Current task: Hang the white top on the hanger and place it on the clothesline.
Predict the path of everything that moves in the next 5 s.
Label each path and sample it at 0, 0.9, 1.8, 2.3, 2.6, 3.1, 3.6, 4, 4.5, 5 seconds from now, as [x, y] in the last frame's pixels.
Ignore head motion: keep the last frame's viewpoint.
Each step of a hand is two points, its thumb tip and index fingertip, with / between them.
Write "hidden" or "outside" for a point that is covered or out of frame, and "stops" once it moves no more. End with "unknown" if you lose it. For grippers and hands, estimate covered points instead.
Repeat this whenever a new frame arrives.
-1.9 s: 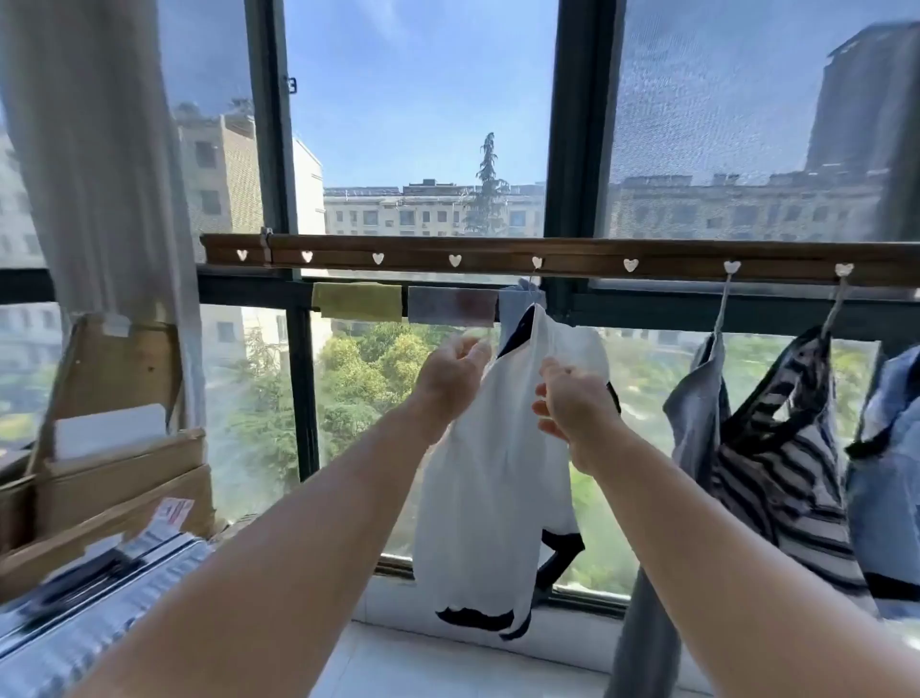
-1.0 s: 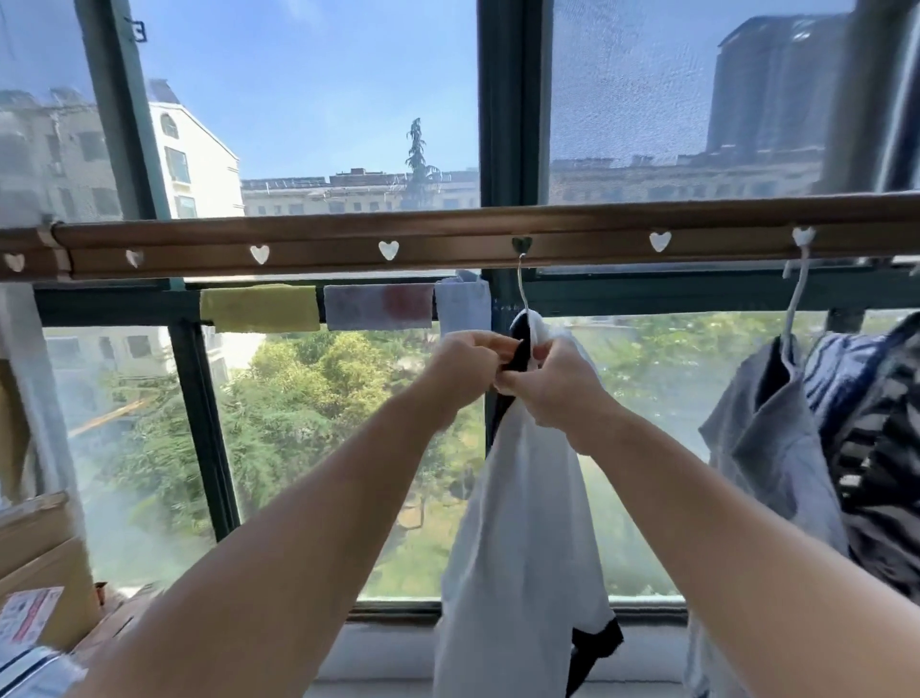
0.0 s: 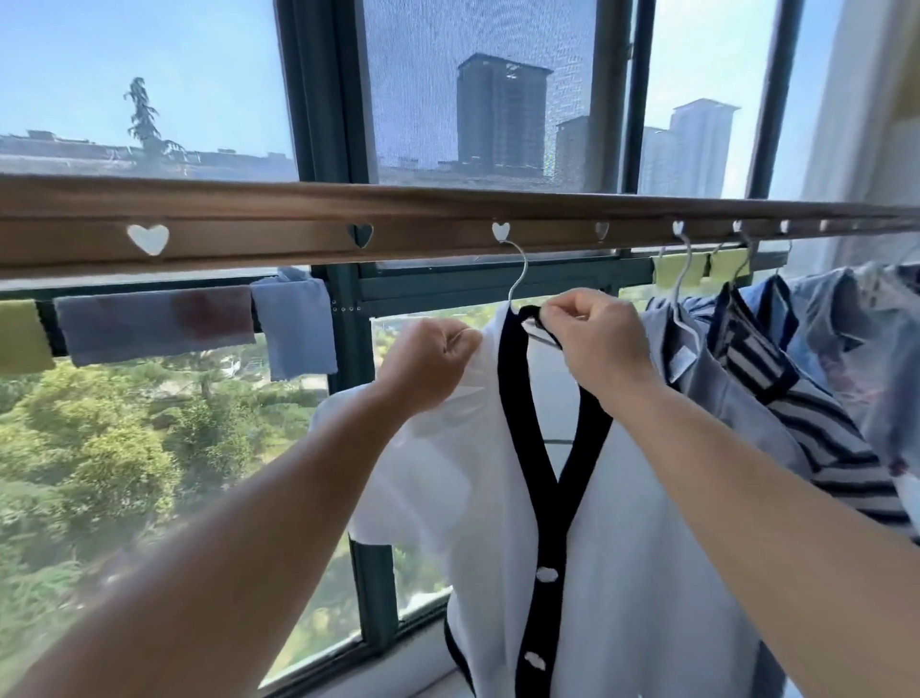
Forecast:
white top with black trim on a hanger: [546, 518] [480, 517] [473, 546] [485, 551] [452, 559] [457, 541] [453, 556] [464, 553] [472, 557] [475, 558]
left hand: [473, 331]/[447, 357] [361, 287]/[362, 316] [417, 349]/[413, 345] [407, 305]/[410, 317] [459, 326]/[472, 323] [443, 323]/[453, 336] [447, 326]/[453, 332] [443, 329]/[435, 339] [381, 351]/[379, 379] [333, 393]/[338, 385]
right hand: [546, 305]/[534, 313] [496, 338]/[491, 340] [515, 342]/[506, 342] [504, 343]/[494, 342] [498, 375]/[505, 332] [589, 365]/[589, 365] [502, 354]/[496, 331] [517, 348]/[511, 355] [487, 350]/[480, 360] [512, 350]/[510, 360]

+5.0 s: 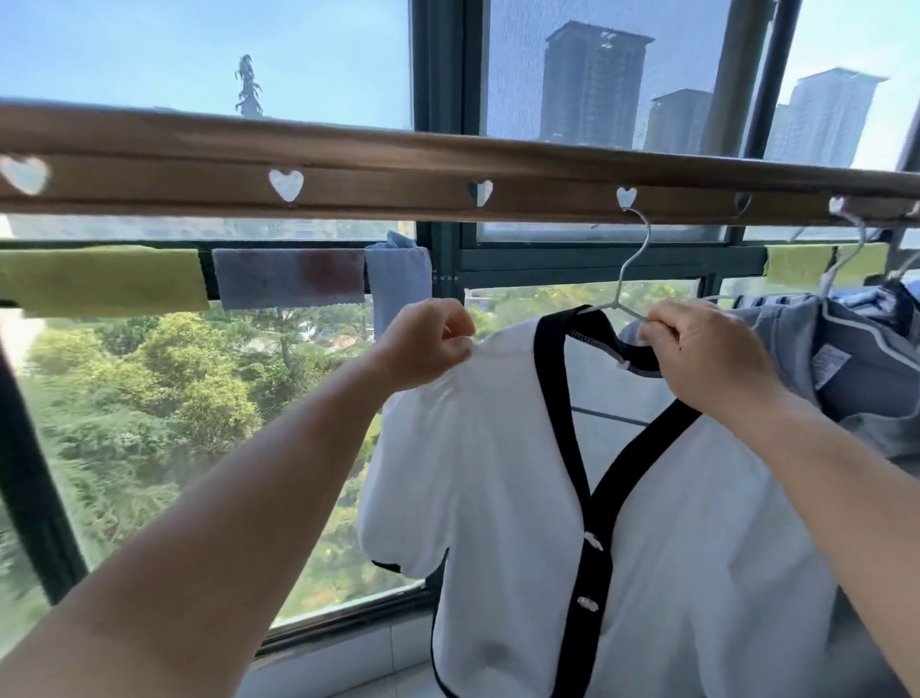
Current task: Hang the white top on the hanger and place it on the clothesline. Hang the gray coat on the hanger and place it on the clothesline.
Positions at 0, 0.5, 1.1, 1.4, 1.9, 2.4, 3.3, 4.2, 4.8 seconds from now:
white top with black trim on a hanger: [589, 511] [621, 513] [594, 522] [552, 507] [522, 498] [493, 495] [493, 499] [639, 479] [639, 479]
gray zip coat on a hanger: [855, 425] [855, 425] [855, 425] [855, 425] [855, 425] [855, 425] [855, 425] [864, 501] outside
left hand: [465, 345]/[469, 339] [489, 347]/[497, 348] [498, 332]/[509, 330] [585, 301]/[591, 301] [520, 293]/[535, 311] [476, 290]/[491, 309] [495, 283]/[492, 262] [730, 327]/[696, 331] [797, 335]/[761, 293]
right hand: [647, 319]/[639, 330] [671, 319]/[664, 327] [663, 318]/[657, 325] [656, 335]/[637, 305] [659, 421]/[723, 398] [730, 382]/[729, 388] [592, 377]/[610, 420] [790, 360]/[793, 318] outside

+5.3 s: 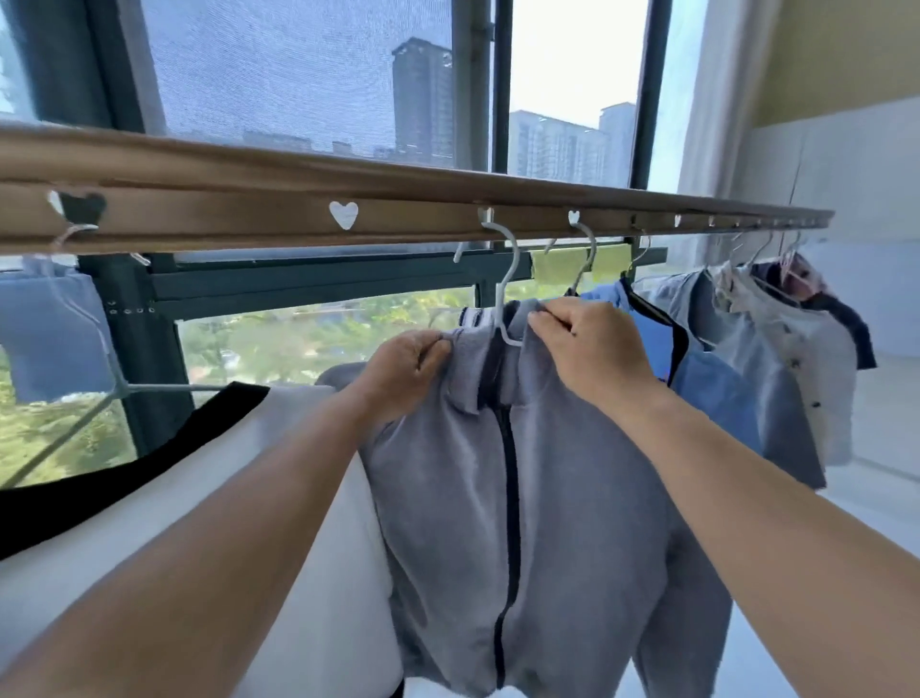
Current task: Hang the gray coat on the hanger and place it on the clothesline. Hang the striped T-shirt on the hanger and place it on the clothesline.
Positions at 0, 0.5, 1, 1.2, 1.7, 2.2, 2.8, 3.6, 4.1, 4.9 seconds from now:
gray zip coat on a hanger: [532, 511] [530, 518] [522, 526] [514, 525] [484, 531] [460, 548] [408, 534] [341, 572] [461, 474] [461, 474]
striped T-shirt on a hanger: [482, 317] [482, 317] [482, 317] [482, 317] [482, 317] [482, 317] [482, 317] [489, 498] [540, 498] [616, 442]
left hand: [447, 342]/[450, 360] [430, 299]/[427, 329] [390, 374]/[393, 364] [376, 349]/[385, 352] [424, 348]/[430, 361] [414, 338]/[420, 348] [398, 316]/[411, 299] [348, 357]/[333, 291] [472, 339]/[449, 326] [548, 332]/[528, 303]
right hand: [537, 306]/[553, 348] [543, 339]/[565, 373] [546, 332]/[570, 371] [544, 335]/[566, 373] [548, 338]/[566, 382] [557, 367]/[555, 380] [469, 407]/[484, 426] [429, 408]/[405, 396] [567, 389]/[546, 374] [660, 329]/[660, 342]

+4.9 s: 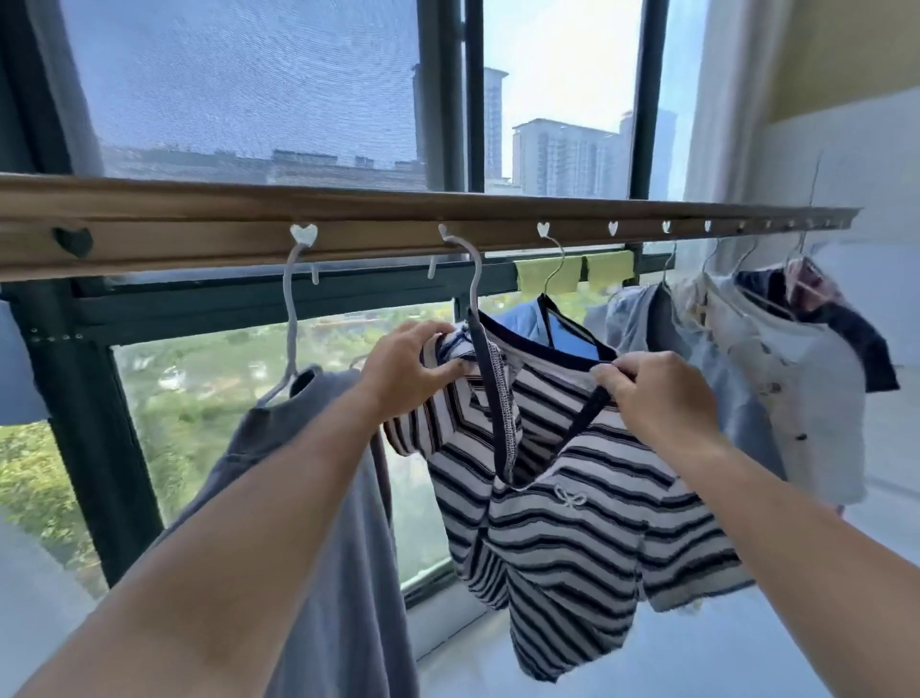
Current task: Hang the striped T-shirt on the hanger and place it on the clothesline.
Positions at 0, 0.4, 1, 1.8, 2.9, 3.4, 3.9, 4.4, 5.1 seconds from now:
striped T-shirt on a hanger: [553, 496] [580, 499] [551, 489] [548, 521] [504, 524] [505, 532] [521, 541] [523, 555] [490, 525]
left hand: [468, 364]/[452, 327] [496, 337]/[488, 364] [446, 318]/[435, 311] [390, 353]/[414, 345] [435, 348]/[454, 353] [441, 331]/[440, 343] [477, 333]/[480, 361] [469, 330]/[473, 347] [418, 354]/[410, 337]
right hand: [596, 362]/[602, 375] [559, 326]/[577, 368] [576, 329]/[612, 374] [573, 332]/[612, 385] [547, 337]/[579, 383] [555, 344]/[585, 395] [570, 369]/[609, 409] [581, 363]/[584, 378] [528, 400]/[539, 424]

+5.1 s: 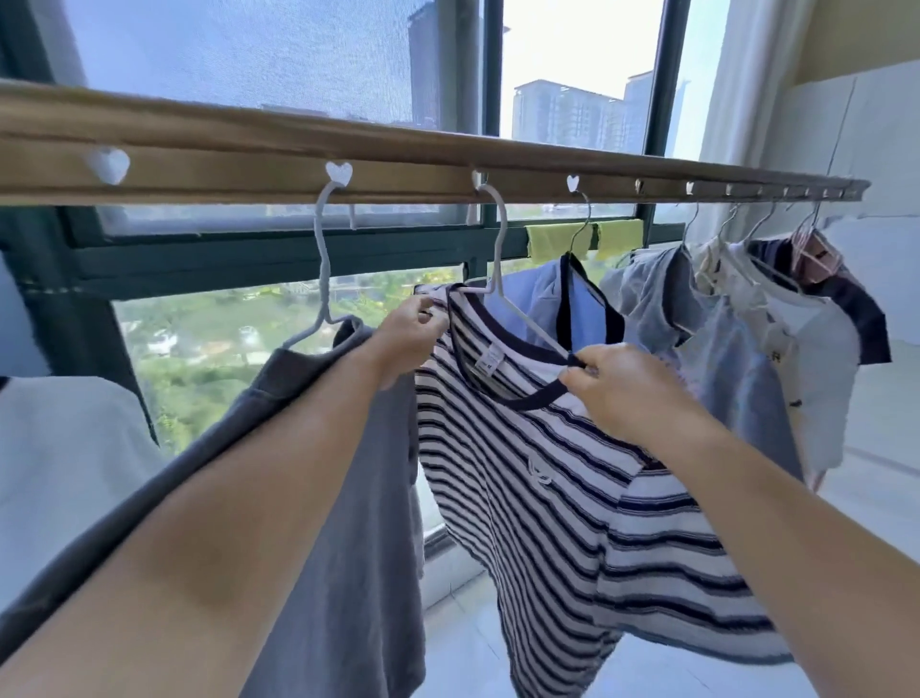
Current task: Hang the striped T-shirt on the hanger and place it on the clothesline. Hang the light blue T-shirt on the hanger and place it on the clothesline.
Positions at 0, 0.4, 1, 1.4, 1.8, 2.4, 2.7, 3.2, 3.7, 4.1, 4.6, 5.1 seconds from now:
striped T-shirt on a hanger: [539, 489] [513, 499] [441, 480] [460, 491] [593, 387] stops
light blue T-shirt on a hanger: [546, 309] [546, 309] [546, 309] [640, 402] [750, 398] [783, 358] [772, 347] [749, 351] [733, 337] [724, 350] [722, 345] [715, 356]
left hand: [447, 315]/[436, 297] [527, 272]/[489, 253] [448, 293]/[447, 264] [416, 309]/[400, 281] [525, 296]/[521, 281] [577, 270]/[579, 293] [601, 260]/[600, 283] [649, 304]/[622, 286] [582, 242]/[582, 247] [583, 265]/[571, 271] [578, 279]/[598, 281] [548, 269]/[569, 278]
right hand: [569, 363]/[579, 388] [526, 338]/[539, 393] [492, 344]/[493, 306] [524, 350]/[527, 351] [641, 337]/[606, 329] [723, 290]/[713, 286] [722, 276]/[714, 279] [733, 257]/[726, 269] [742, 258]/[734, 270] [751, 250]/[746, 264] [731, 261]/[726, 271] [701, 291]/[706, 301]

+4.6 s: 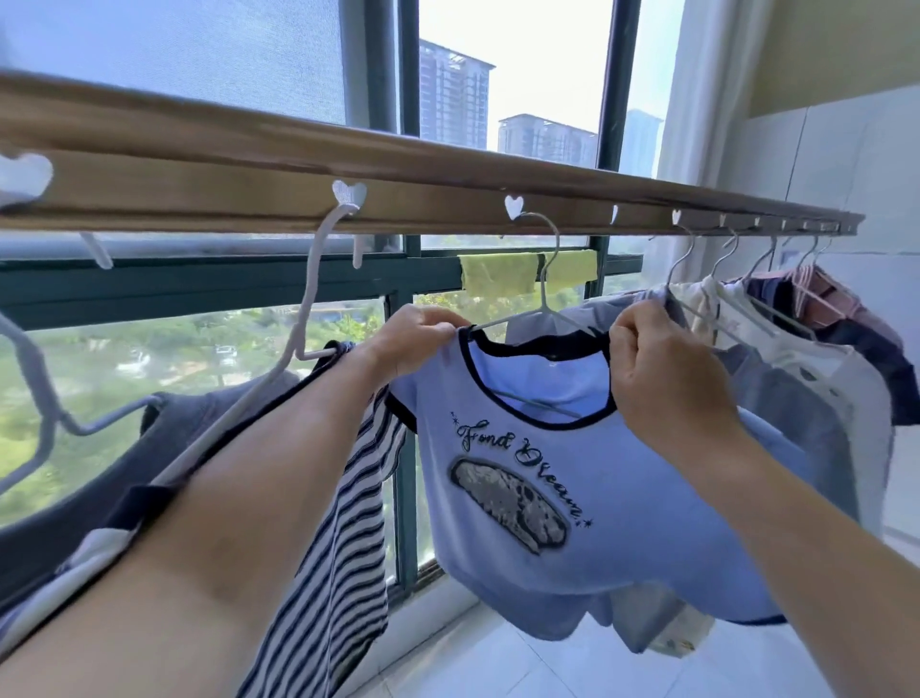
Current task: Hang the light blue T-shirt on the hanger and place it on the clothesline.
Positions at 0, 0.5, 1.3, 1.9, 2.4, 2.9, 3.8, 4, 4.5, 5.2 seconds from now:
light blue T-shirt on a hanger: [568, 475] [538, 497] [473, 524] [431, 545] [323, 611] [359, 585] [186, 668] [157, 660] [181, 661] [321, 589]
left hand: [450, 331]/[476, 334] [410, 317]/[437, 329] [354, 319]/[380, 330] [356, 312]/[360, 311] [358, 326]/[365, 354] [319, 340]/[335, 365] [144, 362]/[189, 400] [142, 357]/[190, 395] [119, 352]/[162, 390] [289, 355]/[293, 376]
right hand: [621, 319]/[621, 331] [579, 362]/[589, 376] [550, 367]/[552, 388] [439, 463]/[471, 465] [420, 456]/[363, 435] [474, 411]/[451, 385] [387, 374]/[362, 376] [347, 406]/[334, 409] [351, 376]/[333, 390] [389, 349]/[384, 372]

